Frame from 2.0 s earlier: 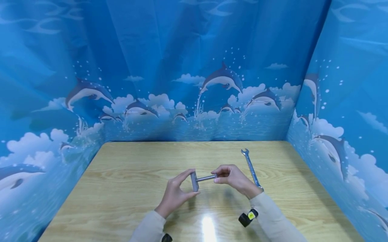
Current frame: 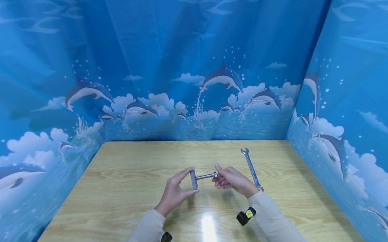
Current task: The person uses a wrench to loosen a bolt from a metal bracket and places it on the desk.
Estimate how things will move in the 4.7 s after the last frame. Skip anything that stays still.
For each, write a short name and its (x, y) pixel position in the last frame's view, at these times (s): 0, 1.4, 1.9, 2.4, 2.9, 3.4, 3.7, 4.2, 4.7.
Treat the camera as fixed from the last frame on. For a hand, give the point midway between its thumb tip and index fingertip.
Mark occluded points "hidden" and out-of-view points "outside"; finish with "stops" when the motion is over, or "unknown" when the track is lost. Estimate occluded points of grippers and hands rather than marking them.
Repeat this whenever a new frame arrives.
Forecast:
gray square metal bracket: (193, 180) (194, 181) (193, 182) (193, 180) (191, 179) (186, 174) (187, 170) (188, 167) (190, 164)
silver hex bolt: (206, 176) (207, 177) (206, 178) (206, 177) (207, 177) (214, 172) (215, 167) stops
left hand: (196, 180) (196, 181) (196, 181) (196, 181) (194, 178) (187, 173) (189, 168) (189, 164) (186, 165)
right hand: (213, 174) (214, 175) (213, 178) (212, 175) (213, 175) (220, 172) (219, 167) (218, 167) (216, 172)

